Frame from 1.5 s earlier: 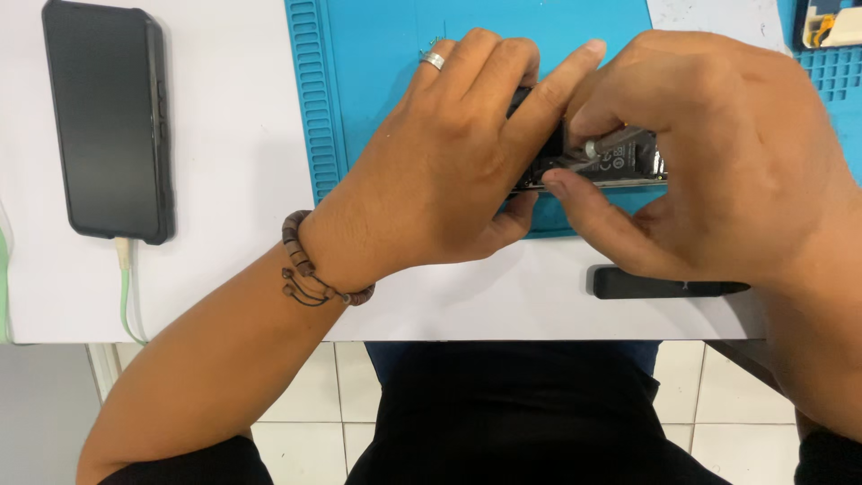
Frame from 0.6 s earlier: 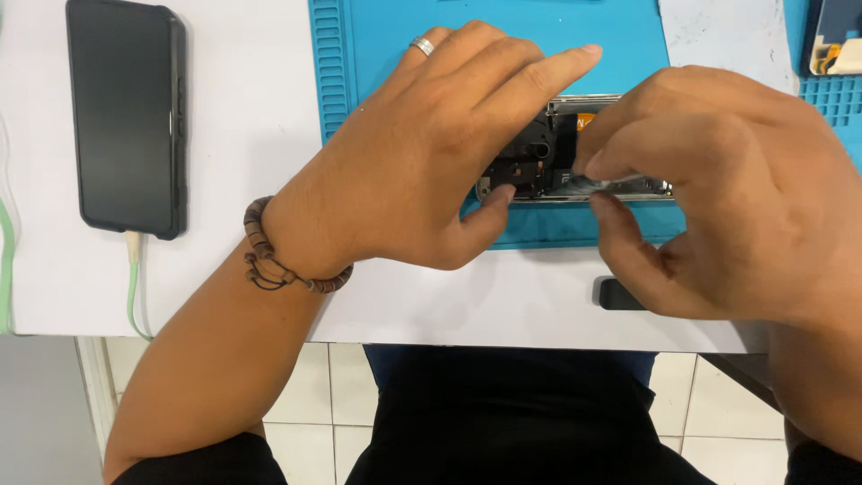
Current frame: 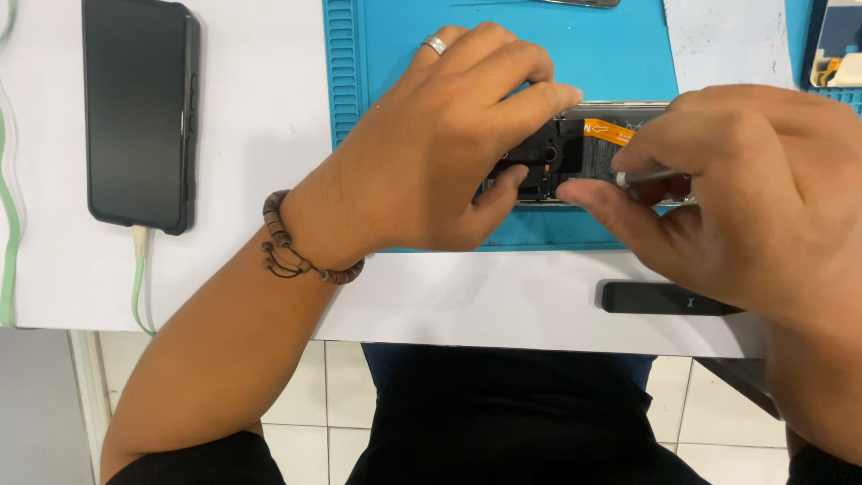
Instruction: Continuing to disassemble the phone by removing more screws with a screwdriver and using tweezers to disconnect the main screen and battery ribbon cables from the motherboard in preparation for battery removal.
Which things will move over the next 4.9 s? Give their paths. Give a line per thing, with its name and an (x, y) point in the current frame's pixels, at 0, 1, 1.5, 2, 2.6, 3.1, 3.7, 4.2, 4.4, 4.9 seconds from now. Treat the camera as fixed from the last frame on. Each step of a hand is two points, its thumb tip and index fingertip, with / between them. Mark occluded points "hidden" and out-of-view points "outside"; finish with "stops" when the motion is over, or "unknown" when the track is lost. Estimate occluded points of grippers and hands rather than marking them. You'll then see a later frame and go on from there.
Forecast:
silver precision screwdriver: (641, 176) (744, 122) (737, 117) (710, 130) (650, 151) (646, 153) (625, 184) (638, 186) (657, 169) (678, 116)
opened phone with exposed battery and orange ribbon cable: (587, 154) (603, 152) (601, 152) (609, 147) (600, 147) (598, 147) (594, 148) (595, 147) (597, 148) (588, 148)
left hand: (512, 168)/(566, 112) (553, 173)/(540, 186) (548, 156)/(545, 170) (543, 149)/(535, 171) (518, 185)/(522, 164) (526, 188)/(528, 168) (545, 190)/(550, 178) (555, 163)/(549, 176) (554, 169)/(544, 173) (455, 45)/(457, 51)
right hand: (562, 197)/(641, 153) (699, 120)/(772, 73) (696, 117)/(765, 64) (670, 138)/(714, 97) (615, 162)/(640, 139) (616, 167)/(637, 140) (627, 176)/(635, 157) (584, 183)/(626, 160) (623, 173)/(657, 169) (629, 112)/(711, 83)

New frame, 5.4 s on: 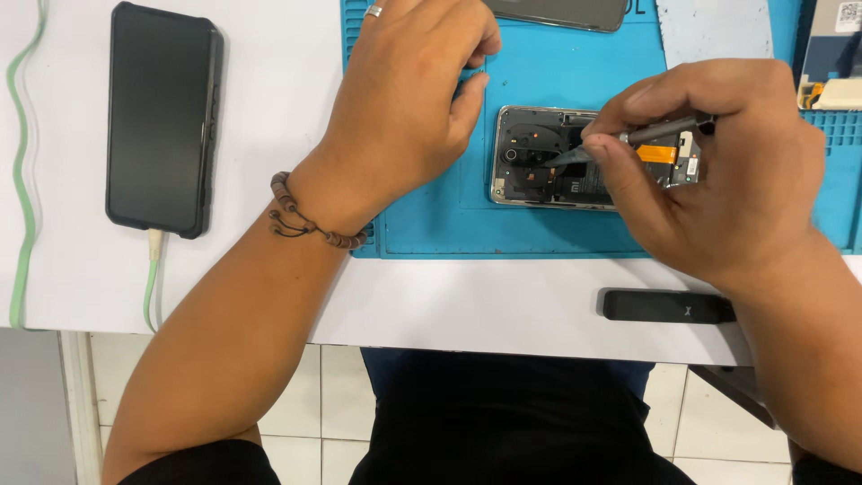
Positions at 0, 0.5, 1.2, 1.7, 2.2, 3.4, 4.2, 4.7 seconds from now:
silver precision screwdriver: (638, 135) (589, 150) (608, 135) (613, 141) (613, 142) (648, 127) (594, 139) (575, 136)
left hand: (464, 78)/(472, 71) (492, 81)/(483, 67) (509, 131)/(518, 115) (505, 136)/(513, 120) (505, 141)/(517, 123) (529, 162)/(520, 162) (475, 85)/(472, 89) (495, 108)/(489, 88)
right hand: (605, 123)/(642, 110) (554, 150)/(598, 132) (546, 166)/(617, 98) (550, 164)/(630, 110) (557, 142)/(626, 109) (608, 128)/(682, 96) (565, 146)/(614, 104) (532, 175)/(579, 108)

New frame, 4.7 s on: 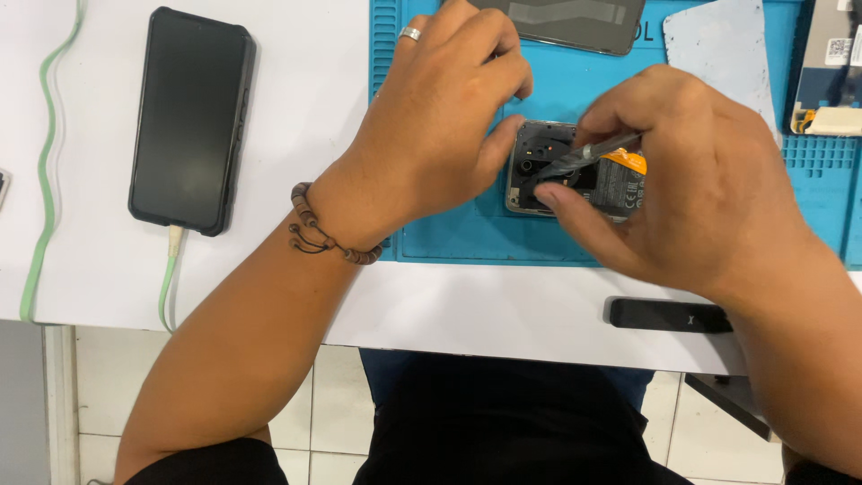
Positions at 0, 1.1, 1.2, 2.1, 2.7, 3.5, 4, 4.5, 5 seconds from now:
silver precision screwdriver: (593, 151) (579, 170) (592, 163) (598, 160) (639, 140) (586, 180) (582, 174) (585, 184) (575, 197)
left hand: (516, 122)/(513, 104) (510, 178)/(543, 98) (510, 175)/(545, 98) (510, 176)/(551, 94) (531, 193)/(526, 176) (520, 119)/(508, 104) (517, 197)/(547, 111) (528, 197)/(553, 140) (515, 202)/(550, 138)
right hand: (549, 186)/(597, 125) (581, 169)/(598, 159) (557, 186)/(607, 146) (573, 178)/(611, 135) (613, 153)/(681, 115) (545, 185)/(604, 156) (526, 209)/(599, 145) (532, 189)/(597, 172) (545, 186)/(588, 178)

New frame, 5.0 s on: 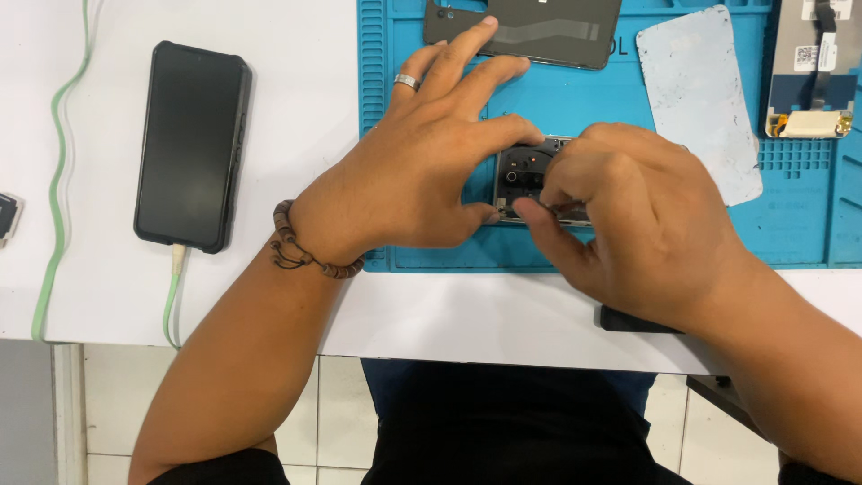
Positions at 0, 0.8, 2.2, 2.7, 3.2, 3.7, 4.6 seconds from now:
silver precision screwdriver: (555, 207) (565, 195) (552, 200) (638, 143) (837, 66) (809, 100) (763, 68)
left hand: (502, 213)/(532, 152) (512, 211)/(535, 153) (499, 218)/(534, 149) (531, 182)/(511, 189) (472, 115)/(479, 113) (547, 240)/(569, 117) (539, 235)/(563, 116)
right hand: (527, 198)/(565, 189) (516, 209)/(583, 184) (538, 209)/(567, 186) (603, 152)/(682, 127) (827, 52)/(832, 79) (777, 86)/outside (760, 67)/(817, 62)

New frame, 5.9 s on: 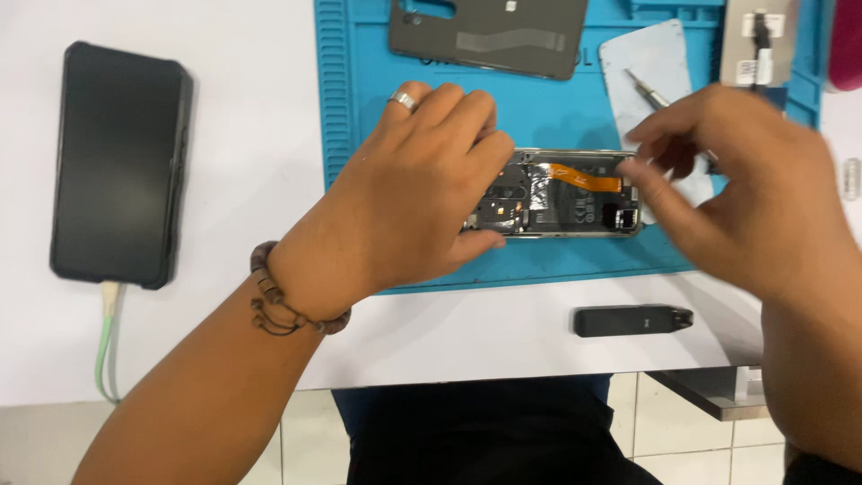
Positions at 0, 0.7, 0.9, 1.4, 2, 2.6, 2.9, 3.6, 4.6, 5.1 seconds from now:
silver precision screwdriver: (669, 113) (764, 106) (660, 133) (587, 136) (575, 128) (552, 121) (537, 126) (536, 126) (537, 129) (565, 123)
left hand: (499, 241)/(479, 167) (505, 243)/(502, 170) (518, 236)/(505, 167) (525, 236)/(508, 166) (524, 240)/(507, 168) (520, 241)/(505, 171) (519, 242)/(500, 178) (516, 236)/(507, 211) (520, 236)/(512, 200) (526, 224)/(512, 218)
right hand: (632, 162)/(642, 149) (789, 99)/(786, 103) (674, 108)/(699, 90) (588, 134)/(614, 113) (558, 133)/(602, 109) (536, 112)/(570, 103) (517, 108)/(543, 114) (520, 106)/(538, 114) (521, 107)/(541, 155) (556, 95)/(574, 150)

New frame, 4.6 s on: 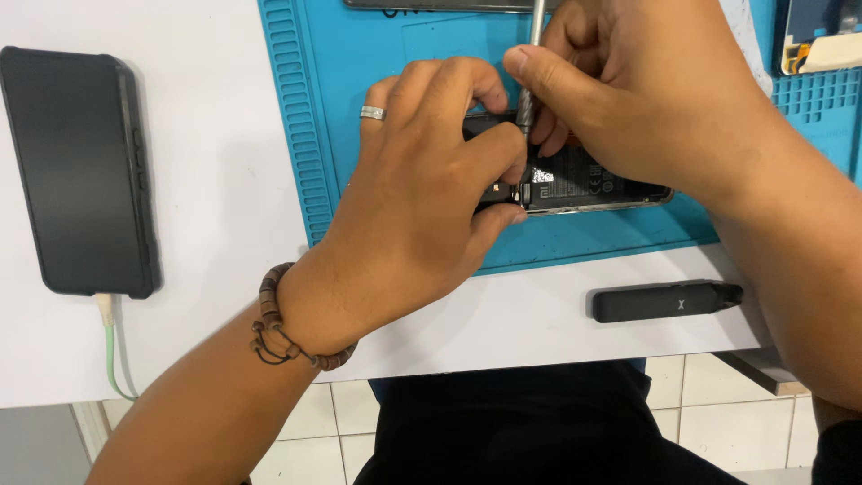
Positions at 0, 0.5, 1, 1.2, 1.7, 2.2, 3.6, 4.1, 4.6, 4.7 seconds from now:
silver precision screwdriver: (529, 84) (569, 68) (657, 129) (645, 130) (617, 147) (533, 197) hidden (806, 112) (822, 122) (822, 122)
left hand: (520, 215)/(501, 179) (524, 202)/(504, 199) (459, 163)/(482, 186) (469, 114)/(459, 152) (469, 125)/(462, 165) (441, 141)/(463, 160) (343, 64)/(340, 75) (356, 70)/(356, 73) (479, 179)/(451, 168) (478, 177)/(453, 169)
right hand: (507, 56)/(538, 116) (550, 35)/(577, 107) (641, 137)/(701, 53) (630, 143)/(688, 60) (613, 158)/(655, 90) (566, 209)/(573, 179) unknown

